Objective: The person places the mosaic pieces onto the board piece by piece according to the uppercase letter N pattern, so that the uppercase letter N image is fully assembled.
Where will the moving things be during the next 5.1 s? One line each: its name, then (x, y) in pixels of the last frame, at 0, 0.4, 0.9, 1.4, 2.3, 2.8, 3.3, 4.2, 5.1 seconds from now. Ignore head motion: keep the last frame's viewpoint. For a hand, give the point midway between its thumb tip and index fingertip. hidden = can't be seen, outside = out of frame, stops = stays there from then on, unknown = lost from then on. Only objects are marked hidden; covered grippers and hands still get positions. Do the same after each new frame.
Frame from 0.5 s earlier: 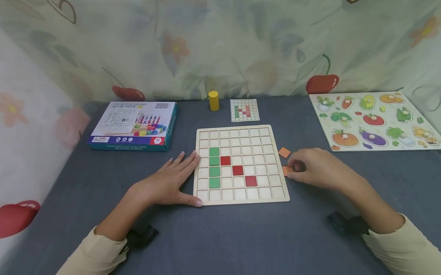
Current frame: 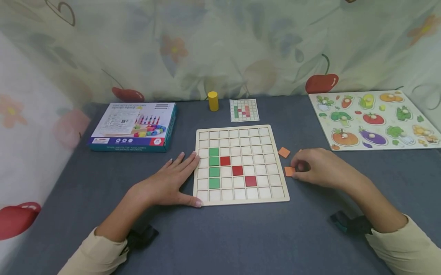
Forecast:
orange square tile: (289, 172) (289, 171) (288, 168) (280, 168) (254, 168) (249, 170) stops
right hand: (290, 173) (289, 173) (289, 171) (281, 169) (256, 170) (252, 170) (261, 165) (298, 155) (295, 156)

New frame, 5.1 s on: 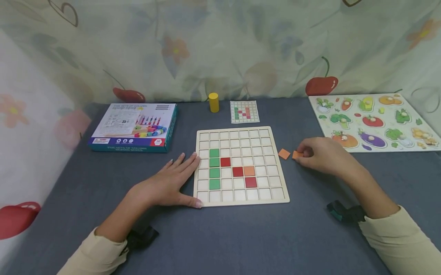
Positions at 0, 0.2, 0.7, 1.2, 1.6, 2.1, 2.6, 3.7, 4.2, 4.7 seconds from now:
orange square tile: (297, 155) (294, 155) (281, 154) (266, 156) (250, 159) stops
orange square tile: (284, 154) (284, 154) hidden hidden hidden hidden (282, 153) (284, 151) (267, 149) (247, 152)
right hand: (295, 157) (292, 157) (280, 156) (264, 157) (249, 160) (253, 158) (279, 154) (283, 153) (266, 151) (248, 153)

